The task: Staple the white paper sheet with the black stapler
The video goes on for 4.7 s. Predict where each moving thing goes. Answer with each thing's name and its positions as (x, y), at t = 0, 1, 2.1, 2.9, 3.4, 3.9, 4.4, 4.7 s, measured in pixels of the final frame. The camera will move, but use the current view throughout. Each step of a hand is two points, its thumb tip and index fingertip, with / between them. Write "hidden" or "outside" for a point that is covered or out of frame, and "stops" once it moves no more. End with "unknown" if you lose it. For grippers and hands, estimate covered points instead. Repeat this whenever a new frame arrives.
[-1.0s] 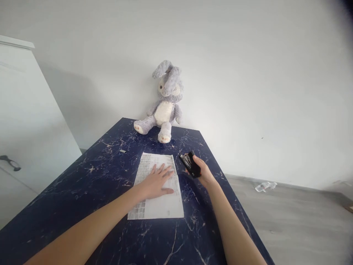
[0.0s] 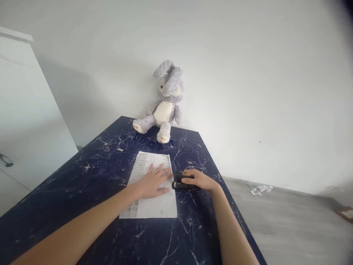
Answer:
black stapler: (185, 183) (183, 184) (182, 179) (179, 185) (176, 179) (175, 180) (171, 180) (168, 180)
left hand: (169, 192)/(174, 176) (167, 195)/(174, 181) (171, 195)/(175, 180) (173, 202)/(176, 180) (169, 196)/(172, 178) (170, 193)/(173, 179) (168, 197)/(171, 179) (169, 198)/(171, 180)
right hand: (182, 182)/(184, 187) (182, 180)/(182, 187) (179, 178)/(180, 185) (173, 190)/(175, 188) (173, 184)/(176, 183) (172, 185)/(171, 180) (173, 167)/(172, 175) (172, 169)/(172, 175)

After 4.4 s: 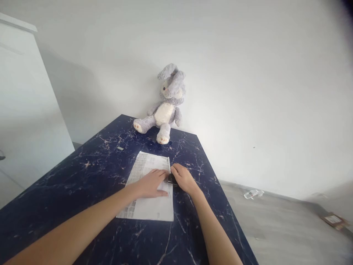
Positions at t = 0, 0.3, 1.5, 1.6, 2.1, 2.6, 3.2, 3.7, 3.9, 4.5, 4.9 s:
black stapler: (172, 179) (169, 178) (157, 175) (147, 178) (165, 192) (165, 189) (165, 189) (155, 174) (159, 169) (165, 192) (165, 192)
left hand: (169, 195)/(172, 178) (170, 195)/(172, 179) (145, 149)/(146, 153) (140, 148)/(139, 150) (158, 160)/(159, 164) (154, 155)/(160, 165) (152, 154)/(159, 165) (152, 156)/(157, 160) (153, 159)/(154, 158) (164, 167)/(164, 160) (161, 163)/(162, 157)
right hand: (174, 166)/(173, 174) (173, 168)/(172, 174) (157, 181)/(161, 180) (148, 183)/(151, 180) (169, 185)/(168, 178) (174, 206)/(165, 183) (165, 197)/(163, 186) (161, 178)/(149, 171) (170, 174)/(159, 164) (165, 172)/(160, 159) (166, 169)/(160, 163)

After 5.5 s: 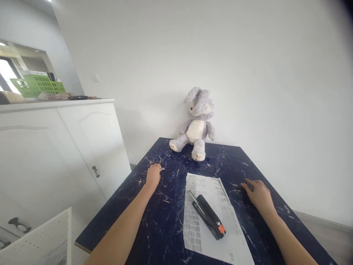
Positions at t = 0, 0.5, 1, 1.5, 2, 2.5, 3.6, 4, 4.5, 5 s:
black stapler: (210, 216) (208, 212) (208, 205) (207, 205) (210, 206) (209, 207) (237, 205) (230, 209) (239, 210) (236, 212)
white printed paper sheet: (211, 214) (211, 214) (211, 214) (211, 214) (211, 214) (211, 214) (211, 214) (211, 214) (211, 214) (190, 199)
left hand: (163, 169)/(163, 171) (186, 189)/(188, 193) (194, 200)/(194, 200) (194, 202)/(194, 201) (190, 198)/(195, 203) (199, 198)/(198, 196) (207, 226)/(222, 217) (208, 226)/(222, 219) (210, 235)/(220, 220) (214, 226)/(221, 219)
right hand: (242, 182)/(244, 181) (200, 211)/(206, 209) (206, 207)/(211, 207) (206, 208)/(211, 207) (207, 209)/(213, 209) (207, 209)/(211, 208) (233, 209)/(235, 206) (227, 212)/(226, 208) (235, 213)/(239, 211) (234, 218)/(239, 215)

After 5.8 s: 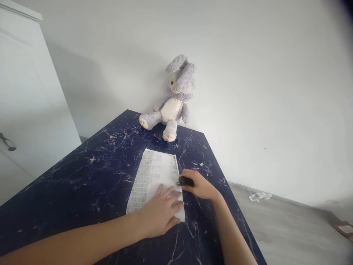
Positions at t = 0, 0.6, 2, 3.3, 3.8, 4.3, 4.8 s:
black stapler: (186, 182) (181, 180) (157, 174) (162, 186) (165, 182) stops
left hand: (182, 220)/(186, 205) (185, 227)/(186, 206) (143, 150)/(148, 153) (150, 153)/(156, 160) (150, 152)/(157, 160) (158, 161)/(164, 164) (162, 165)/(173, 169)
right hand: (182, 187)/(182, 183) (182, 168)/(181, 180) (161, 181)/(159, 172) (174, 199)/(162, 184) (165, 192)/(161, 185) (166, 190)/(164, 183) (166, 192)/(164, 187)

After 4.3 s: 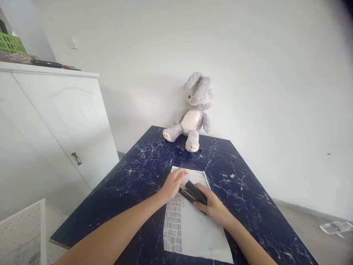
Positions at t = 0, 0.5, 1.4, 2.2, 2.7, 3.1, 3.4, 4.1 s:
black stapler: (193, 194) (194, 194) (190, 207) (229, 213) (234, 220) stops
white printed paper sheet: (194, 213) (194, 213) (194, 213) (235, 226) (231, 228) (170, 202) (152, 195) (191, 201)
left hand: (185, 172)/(190, 175) (189, 176)/(200, 180) (191, 182)/(204, 187) (190, 177)/(193, 181) (161, 153)/(152, 162) (120, 145)/(121, 158) (122, 145)/(123, 158) (160, 152)/(156, 162)
right hand: (195, 202)/(192, 195) (196, 203)/(193, 198) (193, 214)/(182, 202) (235, 226)/(230, 209) (214, 177)/(219, 170) (165, 163)/(170, 156) (150, 158)/(153, 149) (186, 175)/(182, 167)

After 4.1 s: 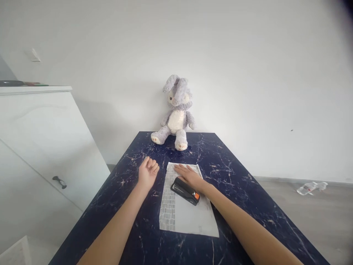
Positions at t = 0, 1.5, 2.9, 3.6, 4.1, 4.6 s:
black stapler: (185, 191) (177, 180) (185, 184) (193, 193) (188, 192) (188, 192)
left hand: (150, 158)/(147, 169) (159, 162)/(169, 165) (165, 171)/(163, 164) (189, 185)/(183, 177) (153, 162)/(151, 161) (152, 165)/(151, 163)
right hand: (179, 175)/(174, 168) (186, 177)/(177, 178) (187, 192)/(183, 185) (185, 190)/(182, 179) (208, 168)/(205, 168) (212, 165)/(210, 159)

